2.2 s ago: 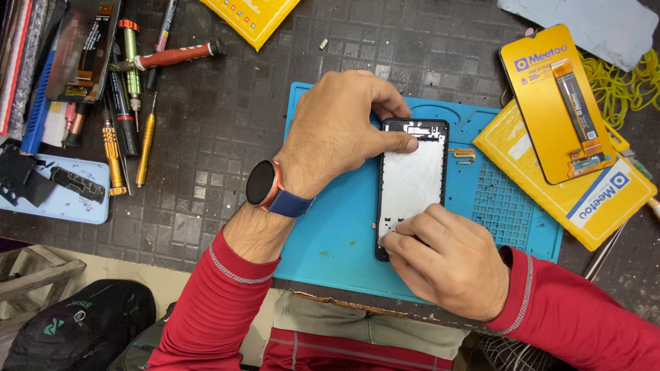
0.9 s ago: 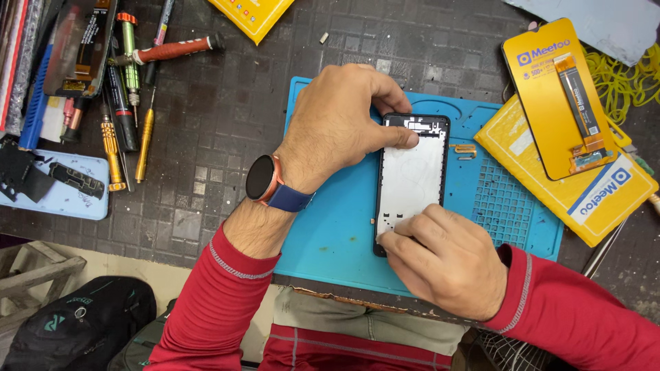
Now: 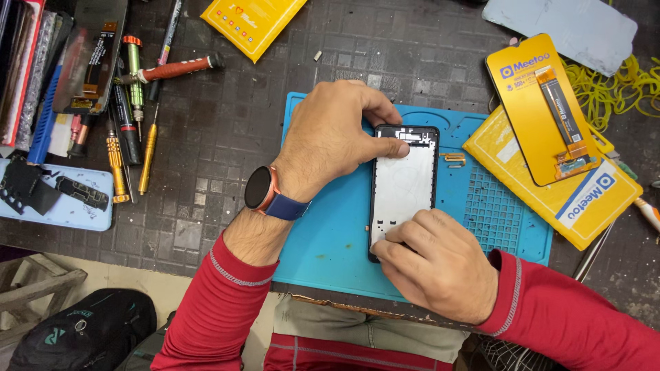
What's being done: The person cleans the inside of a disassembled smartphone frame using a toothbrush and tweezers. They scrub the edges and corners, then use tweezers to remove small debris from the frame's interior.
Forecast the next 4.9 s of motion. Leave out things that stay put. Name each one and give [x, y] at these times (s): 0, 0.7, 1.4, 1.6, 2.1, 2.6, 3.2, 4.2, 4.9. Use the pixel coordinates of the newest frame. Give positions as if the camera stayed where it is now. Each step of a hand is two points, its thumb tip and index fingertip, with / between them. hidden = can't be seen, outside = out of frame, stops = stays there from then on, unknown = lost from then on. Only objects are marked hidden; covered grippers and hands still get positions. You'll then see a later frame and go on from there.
right hand: [387, 256]/[379, 247] [394, 267]/[377, 252] [395, 267]/[377, 254] [397, 267]/[383, 257] [400, 262]/[385, 252] [407, 263]/[387, 251] [407, 245]/[385, 236] [395, 248]/[378, 237] [392, 256]/[376, 243]

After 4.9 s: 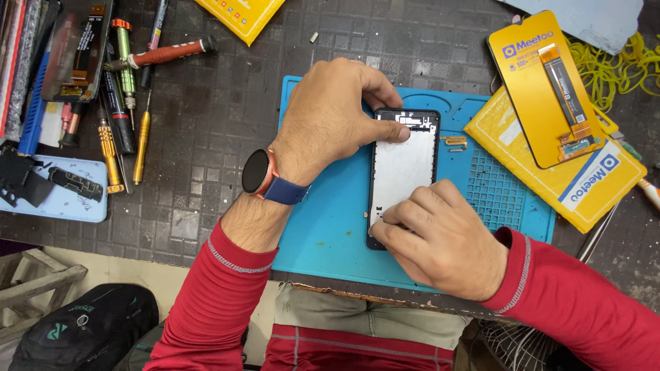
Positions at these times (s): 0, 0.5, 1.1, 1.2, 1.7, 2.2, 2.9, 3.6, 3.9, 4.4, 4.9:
right hand: [391, 242]/[375, 228] [384, 238]/[375, 227] [389, 229]/[378, 218] [390, 231]/[379, 221] [385, 230]/[376, 221] [385, 230]/[375, 218] [388, 228]/[373, 213] [387, 227]/[374, 212] [386, 234]/[377, 221] [385, 240]/[374, 228] [383, 234]/[373, 223]

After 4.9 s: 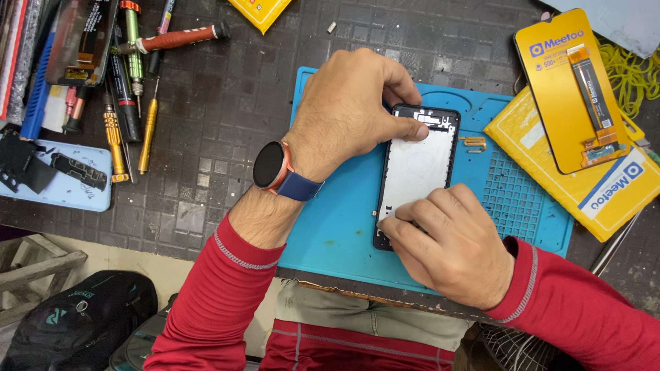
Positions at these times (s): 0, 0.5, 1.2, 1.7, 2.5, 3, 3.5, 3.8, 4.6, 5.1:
black smartphone frame with silver plate: [417, 179] [416, 179] [416, 182] [415, 179] [415, 180] [415, 179] [427, 183] [442, 191] [424, 179] [424, 196]
left hand: [420, 137]/[409, 102] [421, 137]/[412, 101] [420, 138]/[410, 104] [420, 137]/[408, 102] [417, 137]/[408, 102] [419, 138]/[408, 102] [441, 142]/[433, 106] [473, 149]/[466, 91] [430, 179]/[425, 161] [435, 188]/[430, 159]
right hand: [397, 236]/[388, 225] [393, 243]/[386, 230] [395, 233]/[390, 224] [394, 242]/[386, 229] [393, 231]/[389, 222] [498, 142]/[501, 131] [473, 181]/[475, 171] [475, 168]/[477, 155] [502, 146]/[507, 144] [399, 239]/[383, 227]

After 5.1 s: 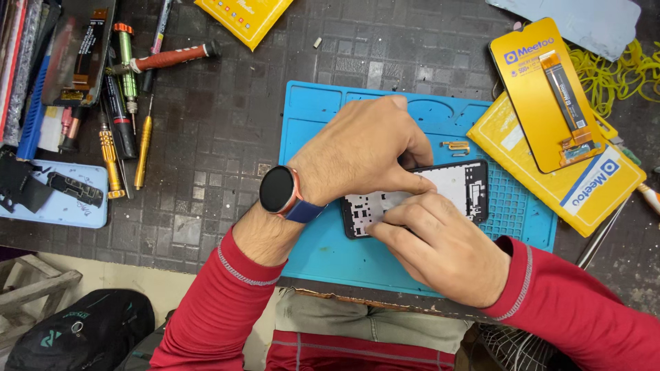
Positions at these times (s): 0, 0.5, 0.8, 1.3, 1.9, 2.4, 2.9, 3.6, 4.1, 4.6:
right hand: [392, 239]/[376, 227] [376, 235]/[361, 221] [373, 233]/[360, 220] [374, 239]/[359, 224] [370, 240]/[355, 221] [373, 244]/[351, 227] stops

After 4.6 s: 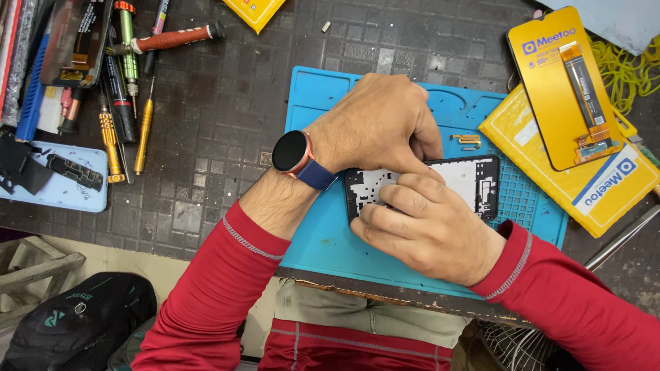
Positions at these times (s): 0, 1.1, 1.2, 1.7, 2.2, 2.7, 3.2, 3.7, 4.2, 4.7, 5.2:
right hand: [380, 236]/[357, 221] [386, 232]/[370, 222] [384, 235]/[363, 225] [384, 239]/[362, 222] [389, 237]/[369, 225] [389, 237]/[368, 223] [409, 236]/[386, 218] [419, 240]/[390, 221] [425, 238]/[391, 213] [422, 235]/[395, 213] [429, 237]/[400, 217]

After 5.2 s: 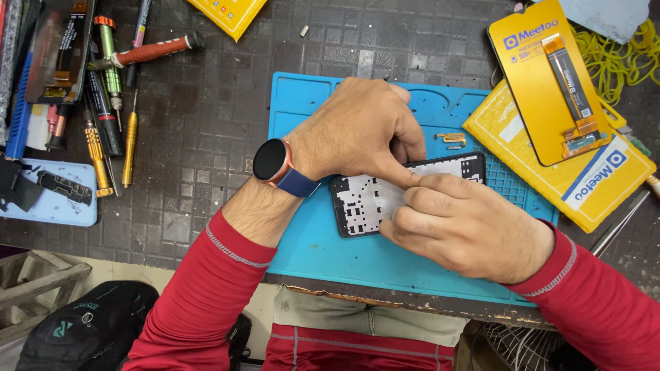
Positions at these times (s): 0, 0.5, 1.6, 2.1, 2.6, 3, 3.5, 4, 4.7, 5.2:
black smartphone frame with silver plate: [409, 195] [410, 194] [410, 196] [411, 194] [412, 195] [410, 197] [407, 199] [414, 180] [371, 217] [391, 205]
thin metal pick tool: hidden hidden hidden hidden hidden hidden [486, 157] [563, 93] [579, 94] [589, 80]
left hand: [419, 187]/[406, 161] [424, 188]/[407, 161] [419, 188]/[405, 162] [417, 186]/[405, 162] [421, 187]/[407, 163] [421, 195]/[406, 162] [420, 196]/[408, 168] [428, 172]/[414, 156] [354, 223]/[331, 192] [375, 225]/[355, 190]
right hand: [417, 242]/[387, 223] [426, 239]/[392, 216] [431, 244]/[398, 222] [441, 240]/[409, 219] [444, 234]/[411, 214] [463, 225]/[425, 208] [501, 151]/[488, 145] [578, 112]/[565, 106] [627, 121]/[609, 113] [625, 116]/[610, 105]

